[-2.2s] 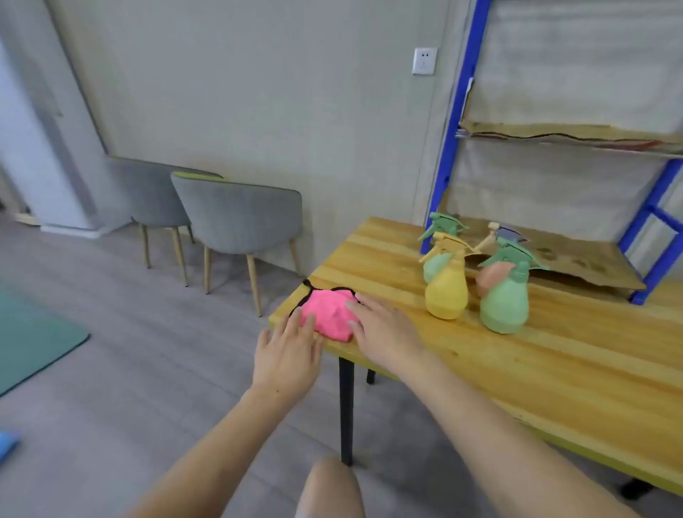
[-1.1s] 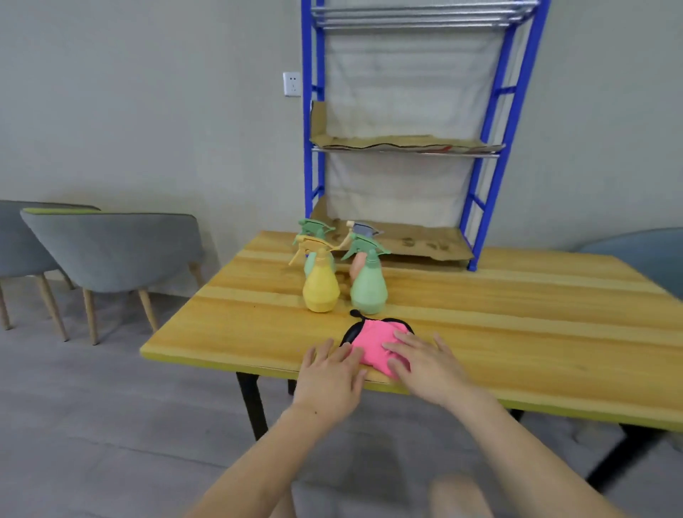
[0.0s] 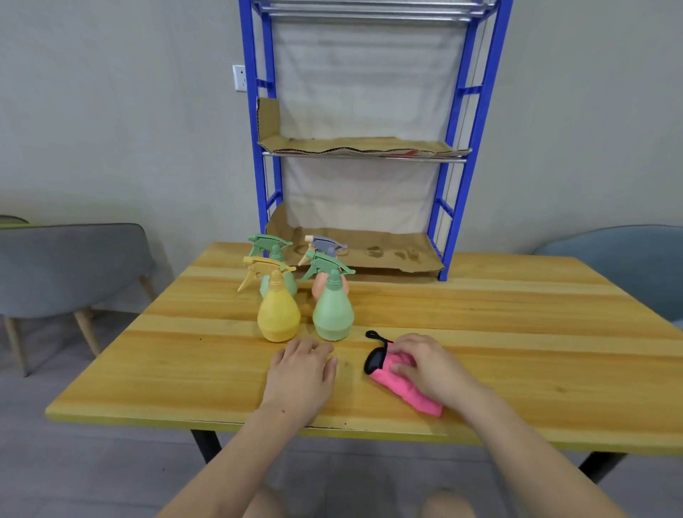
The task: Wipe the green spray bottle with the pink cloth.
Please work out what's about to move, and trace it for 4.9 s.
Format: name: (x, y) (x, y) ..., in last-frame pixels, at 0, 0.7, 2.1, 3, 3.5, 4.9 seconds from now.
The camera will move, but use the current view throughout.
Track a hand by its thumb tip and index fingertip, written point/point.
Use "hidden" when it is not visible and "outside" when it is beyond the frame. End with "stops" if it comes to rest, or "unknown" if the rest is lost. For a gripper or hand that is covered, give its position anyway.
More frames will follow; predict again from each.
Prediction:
pink cloth with black trim: (397, 377) (411, 366) (427, 376) (402, 337) (404, 338) (409, 349)
green spray bottle: (333, 305) (333, 305) (333, 305) (333, 305) (335, 310) (363, 335)
left hand: (333, 355)/(331, 345) (347, 351)/(347, 340) (367, 346)/(368, 335) (308, 256)/(313, 246) (329, 261)/(324, 255) (341, 285)/(345, 282)
right hand: (391, 365)/(388, 347) (422, 347)/(422, 345) (425, 346)/(427, 353) (396, 262)/(384, 261) (402, 281)/(399, 267) (359, 281)/(352, 275)

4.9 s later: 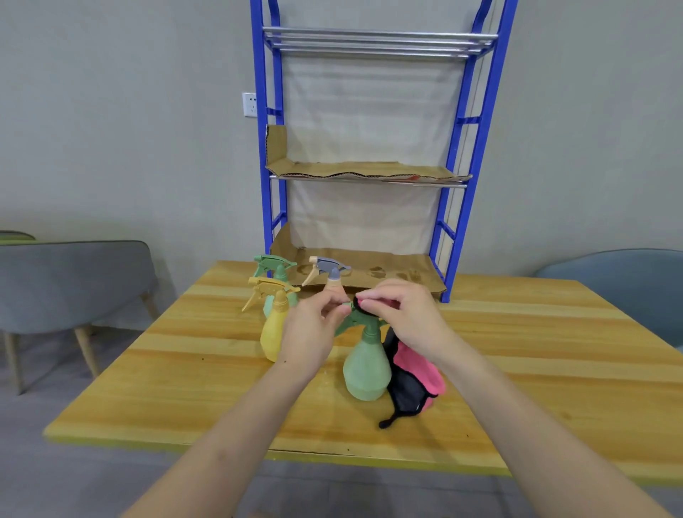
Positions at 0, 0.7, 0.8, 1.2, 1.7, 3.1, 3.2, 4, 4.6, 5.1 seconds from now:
pink cloth with black trim: (414, 373) (409, 376) (411, 375) (411, 375) (413, 371) (408, 374) (408, 375) (404, 383) (407, 372) (407, 370)
right hand: (364, 303)/(357, 297) (366, 312)/(360, 311) (377, 316)/(371, 313) (374, 314)/(372, 314) (398, 304)/(387, 297) (368, 320)/(356, 308) (362, 326)/(357, 310) (363, 327)/(364, 315) (370, 315)/(362, 319) (374, 317)/(362, 315)

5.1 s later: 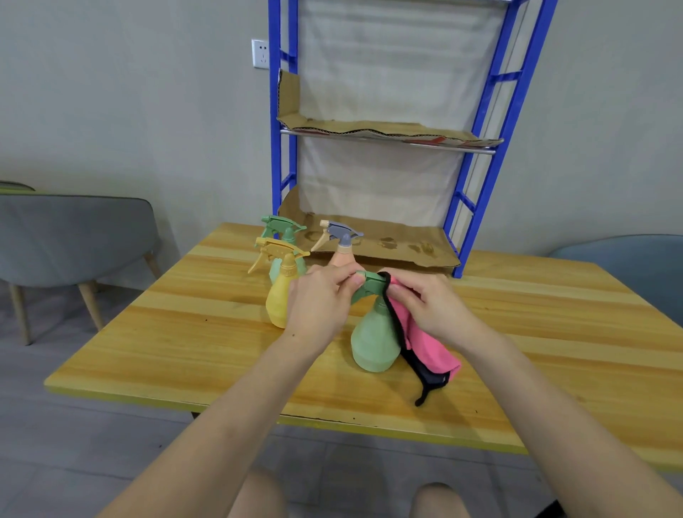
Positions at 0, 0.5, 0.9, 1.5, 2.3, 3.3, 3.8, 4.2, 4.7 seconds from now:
pink cloth with black trim: (420, 342) (420, 346) (410, 348) (390, 297) (417, 350) (424, 345) (428, 345) (431, 339) (428, 336)
left hand: (360, 271)/(368, 273) (357, 271)/(363, 270) (357, 273)/(363, 273) (358, 273)/(365, 276) (360, 271)/(368, 272) (361, 270)/(370, 275) (358, 269)/(367, 267) (395, 264)/(372, 257) (387, 279)/(391, 274)
right hand: (388, 285)/(375, 283) (384, 297)/(377, 282) (374, 295)/(379, 279) (375, 296)/(379, 281) (401, 296)/(382, 280) (400, 291)/(390, 296) (404, 292)/(404, 313) (430, 281)/(424, 270) (428, 281)/(421, 273)

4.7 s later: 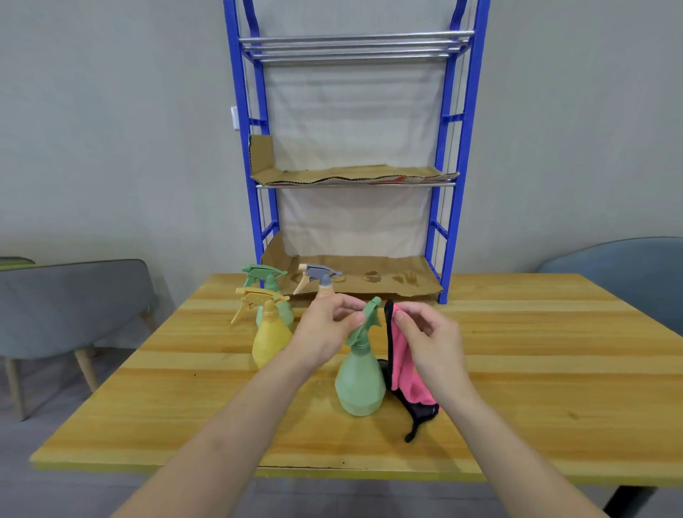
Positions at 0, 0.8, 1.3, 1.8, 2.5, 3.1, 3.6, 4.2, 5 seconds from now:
pink cloth with black trim: (406, 368) (381, 352) (374, 347) (433, 398) (438, 398) (376, 380) (385, 384) (381, 381) (391, 378)
left hand: (361, 316)/(365, 310) (354, 321)/(369, 314) (351, 320)/(363, 316) (349, 321)/(363, 319) (349, 322)/(363, 329) (352, 321)/(367, 333) (353, 319)/(367, 329) (364, 322)/(375, 312) (352, 313)/(358, 313)
right hand: (399, 313)/(391, 307) (380, 320)/(374, 316) (376, 321)/(371, 322) (366, 340)/(365, 344) (362, 332)/(364, 346) (365, 341)/(365, 349) (369, 340)/(366, 345) (372, 342)/(362, 354) (384, 328)/(372, 323)

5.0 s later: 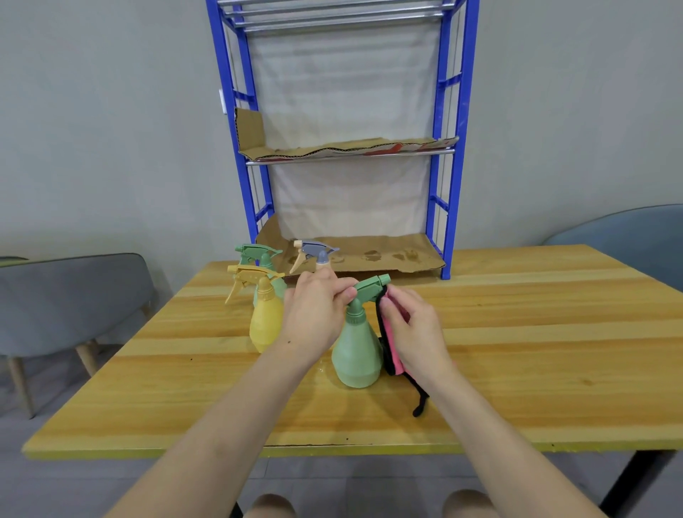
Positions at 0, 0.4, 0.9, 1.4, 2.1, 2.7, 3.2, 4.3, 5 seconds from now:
pink cloth with black trim: (394, 350) (400, 355) (399, 355) (407, 359) (397, 358) (393, 358) (402, 361) (384, 361) (388, 356)
left hand: (350, 284)/(357, 285) (349, 283)/(358, 280) (350, 285)/(359, 280) (349, 286)/(357, 280) (349, 287)/(359, 284) (349, 287)/(359, 284) (348, 287)/(358, 283) (361, 317)/(358, 310) (357, 319)/(355, 309)
right hand: (385, 299)/(372, 294) (392, 303)/(387, 312) (392, 307)/(385, 317) (416, 318)/(409, 320) (392, 308)/(394, 311) (390, 304)/(395, 310) (402, 314)/(398, 322) (372, 350)/(383, 345) (366, 351)/(372, 320)

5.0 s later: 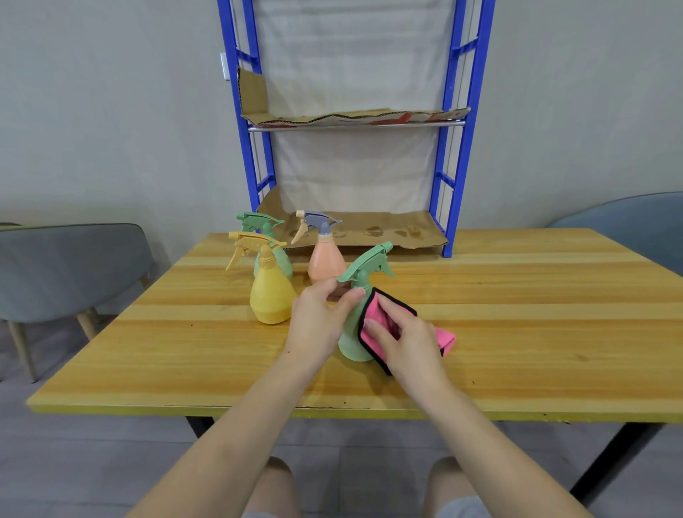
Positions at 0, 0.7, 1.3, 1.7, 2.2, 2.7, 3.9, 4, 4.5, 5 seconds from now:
pink cloth with black trim: (388, 326) (388, 338) (392, 339) (389, 338) (388, 340) (390, 343) (402, 335) (402, 335) (394, 339) (386, 343)
left hand: (358, 288)/(357, 279) (357, 289)/(356, 287) (352, 290)/(352, 296) (356, 293)/(354, 295) (354, 298)/(349, 284) (357, 304)/(352, 288) (346, 310)/(342, 293) (345, 310)/(341, 291) (346, 313)/(346, 290) (344, 314)/(349, 293)
right hand: (366, 321)/(373, 291) (380, 317)/(371, 302) (380, 316)/(367, 306) (370, 311)/(360, 288) (370, 302)/(358, 318) (372, 308)/(353, 293) (376, 321)/(362, 304) (378, 325)/(363, 305) (362, 311)/(355, 285) (356, 317)/(356, 288)

